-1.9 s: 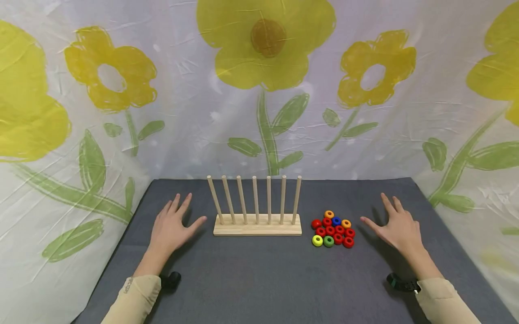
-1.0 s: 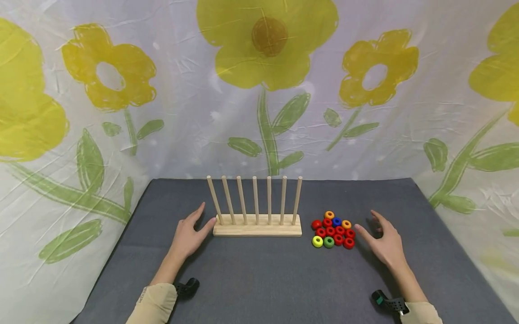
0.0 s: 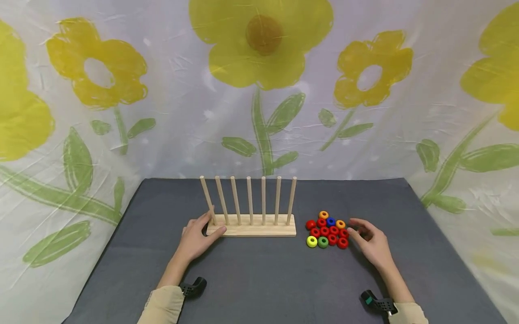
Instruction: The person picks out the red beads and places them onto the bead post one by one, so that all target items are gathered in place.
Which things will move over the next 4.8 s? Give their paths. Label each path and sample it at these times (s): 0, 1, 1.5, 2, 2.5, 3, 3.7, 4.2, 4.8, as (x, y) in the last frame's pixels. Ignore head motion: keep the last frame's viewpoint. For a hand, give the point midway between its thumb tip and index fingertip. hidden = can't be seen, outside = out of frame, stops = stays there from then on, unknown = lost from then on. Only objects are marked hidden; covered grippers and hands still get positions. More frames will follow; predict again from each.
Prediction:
red bead: (344, 233) (344, 233) (344, 233) (344, 234) (344, 233) (345, 232) (344, 229) (342, 225) (335, 220)
right hand: (341, 224) (339, 229) (337, 232) (337, 234) (336, 233) (337, 232) (336, 229) (333, 225) (327, 221)

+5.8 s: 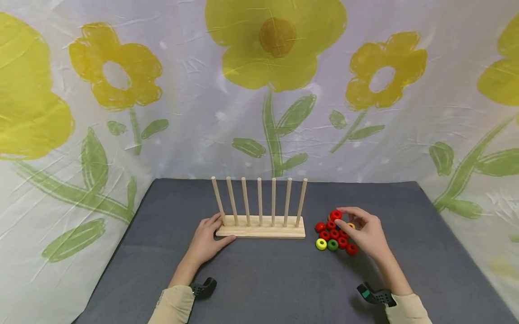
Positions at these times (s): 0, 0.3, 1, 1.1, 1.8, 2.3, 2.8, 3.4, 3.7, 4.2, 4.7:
red bead: (337, 215) (335, 213) (331, 210) (330, 210) (324, 205) (321, 202) (319, 200) (318, 195) (317, 193) (316, 188) (315, 185)
right hand: (329, 216) (328, 214) (323, 210) (323, 210) (318, 205) (314, 202) (314, 201) (311, 196) (310, 194) (309, 189) (308, 186)

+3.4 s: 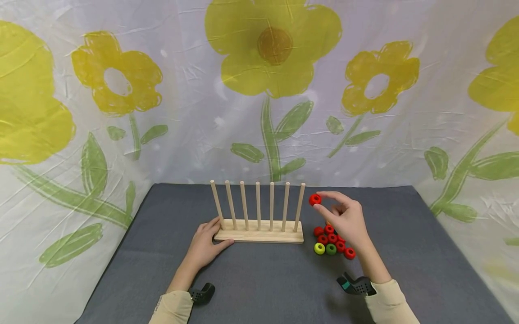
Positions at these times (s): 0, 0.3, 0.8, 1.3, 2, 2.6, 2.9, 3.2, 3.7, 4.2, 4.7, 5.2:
red bead: (315, 199) (315, 197) (313, 192) (312, 189) (311, 184) (310, 182) (308, 182) (306, 182) (304, 183) (303, 185) (303, 187) (295, 230)
right hand: (309, 200) (308, 198) (306, 193) (306, 190) (305, 185) (304, 184) (302, 183) (300, 183) (297, 184) stops

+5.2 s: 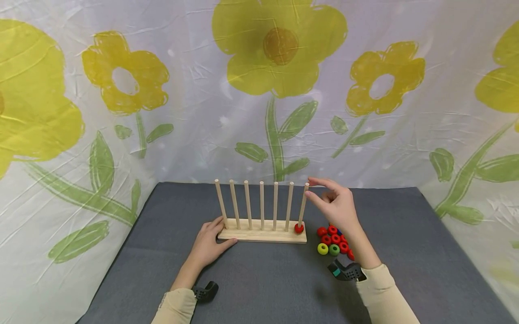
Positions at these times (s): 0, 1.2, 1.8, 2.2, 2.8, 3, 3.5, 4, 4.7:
right hand: (300, 186) (309, 199) (320, 207) (328, 212) (337, 218) (340, 220) (346, 226) (353, 234) (348, 242)

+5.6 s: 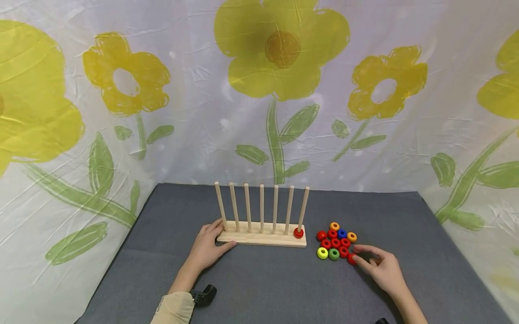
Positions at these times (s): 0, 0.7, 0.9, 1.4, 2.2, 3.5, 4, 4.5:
red bead: (353, 258) (354, 257) (354, 257) (354, 256) (354, 253) (350, 241) (343, 239) (336, 236)
right hand: (344, 250) (345, 254) (345, 255) (345, 254) (346, 251) (341, 239) (333, 237) (329, 236)

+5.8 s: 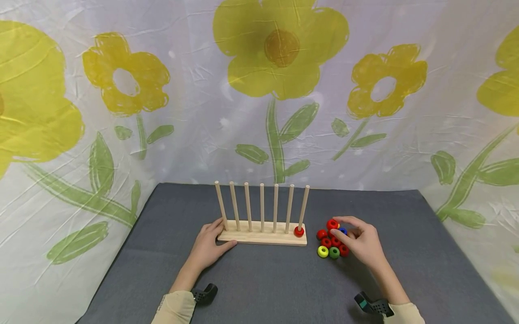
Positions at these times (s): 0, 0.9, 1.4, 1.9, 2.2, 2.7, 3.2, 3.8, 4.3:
red bead: (332, 225) (327, 217) (324, 213) (322, 210) (321, 208) (321, 207) (321, 204) (323, 200) (323, 198)
right hand: (324, 225) (320, 218) (318, 213) (315, 210) (314, 208) (314, 207) (314, 205) (316, 200) (316, 198)

